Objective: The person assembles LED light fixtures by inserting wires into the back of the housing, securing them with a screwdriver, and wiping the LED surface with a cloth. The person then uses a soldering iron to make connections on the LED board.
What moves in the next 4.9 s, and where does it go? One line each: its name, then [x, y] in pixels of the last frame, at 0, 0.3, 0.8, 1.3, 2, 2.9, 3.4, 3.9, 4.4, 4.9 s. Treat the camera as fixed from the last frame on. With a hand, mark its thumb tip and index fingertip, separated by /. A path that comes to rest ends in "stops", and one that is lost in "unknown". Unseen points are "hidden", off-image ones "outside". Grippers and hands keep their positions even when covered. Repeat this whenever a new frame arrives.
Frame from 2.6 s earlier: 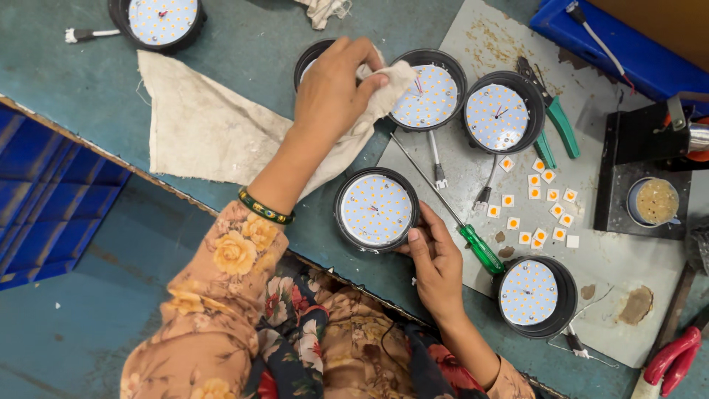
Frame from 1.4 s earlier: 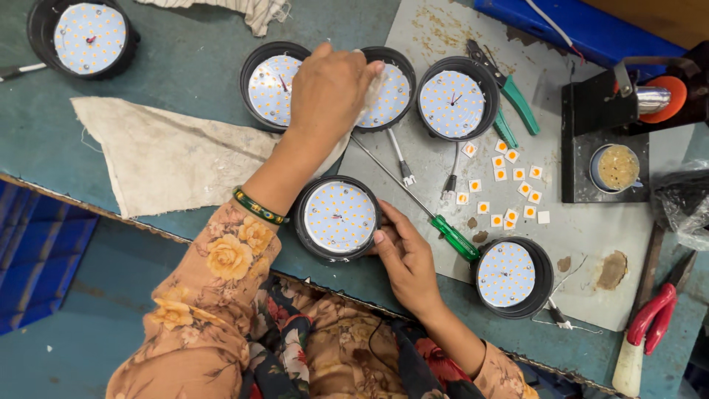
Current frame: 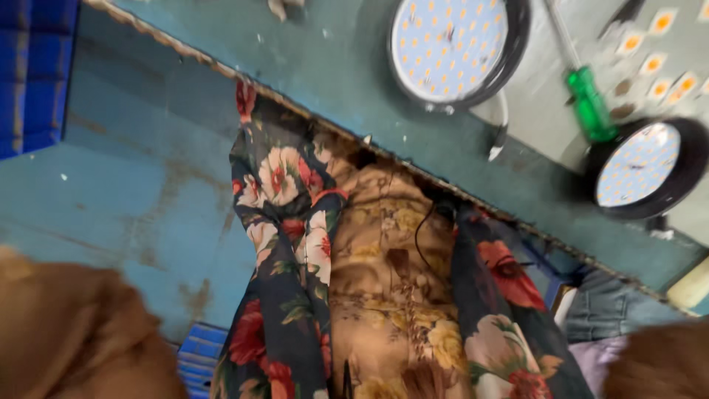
round black LED fixture: [454, 42] [454, 42] [454, 42] [454, 42] [454, 42] [569, 145] outside outside stops
round black LED fixture: [645, 167] [645, 167] [645, 167] [645, 167] [645, 167] [683, 300] [525, 115] [541, 97] [539, 101] [524, 110]
left hand: [223, 190]/[191, 142] [323, 231]/[311, 189] [388, 212]/[385, 166] [426, 165]/[430, 102] [376, 120]/[358, 18] [558, 195]/[619, 94] [439, 84]/outside [543, 101]/[542, 79] [550, 99]/[550, 80] [530, 99]/[528, 93]
right hand: [536, 185]/[563, 138] [515, 204]/[546, 160] [576, 211]/[637, 164] [635, 192]/outside [645, 179]/outside [639, 300]/outside [483, 159]/[603, 58] [568, 160]/[612, 119] [559, 154]/[595, 122] [557, 159]/[592, 124]

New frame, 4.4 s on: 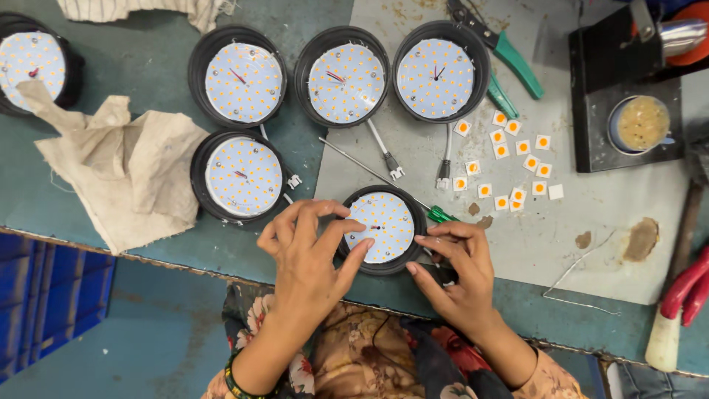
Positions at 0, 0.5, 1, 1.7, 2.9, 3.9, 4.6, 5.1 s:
round black LED fixture: [381, 228] [374, 236] [387, 234] [398, 229] [396, 236] [409, 231] [412, 239] [411, 239]
blue-handled soldering iron: outside outside outside outside [591, 302] [589, 297] [551, 307] [532, 302]
left hand: [367, 243]/[359, 233] [360, 240]/[354, 239] [393, 238]/[392, 232] [396, 234]/[391, 237] [385, 241]/[384, 236] [383, 241]/[391, 233] [390, 244]/[398, 239] [390, 248]/[395, 239]
right hand: [410, 265]/[421, 239] [408, 271]/[417, 243] [543, 240]/[553, 225] outside [629, 335]/[642, 306] [636, 333]/[648, 301] [585, 333]/[606, 312] [559, 328]/[591, 312]

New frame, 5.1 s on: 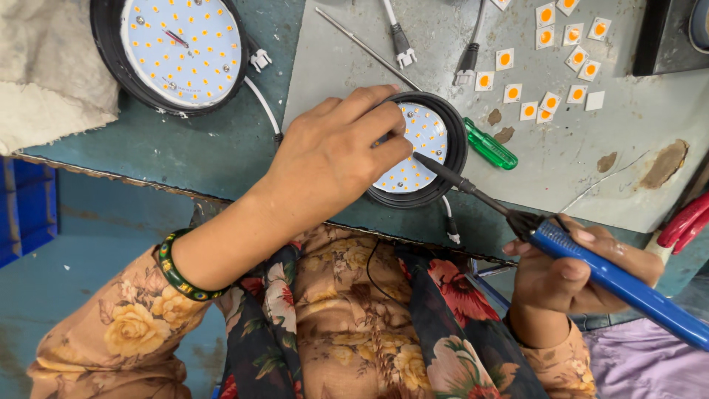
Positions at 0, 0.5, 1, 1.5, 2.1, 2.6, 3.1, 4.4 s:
blue-handled soldering iron: [552, 237] [561, 241] [544, 235] [537, 233] [535, 232] [510, 248] [545, 240] [526, 246]
right hand: [577, 268]/[613, 251] [588, 271]/[624, 256] [571, 263]/[606, 249] [561, 263]/[600, 243] [555, 261]/[599, 242] [520, 282]/[562, 257] [568, 276]/[603, 254] [540, 276]/[586, 260]

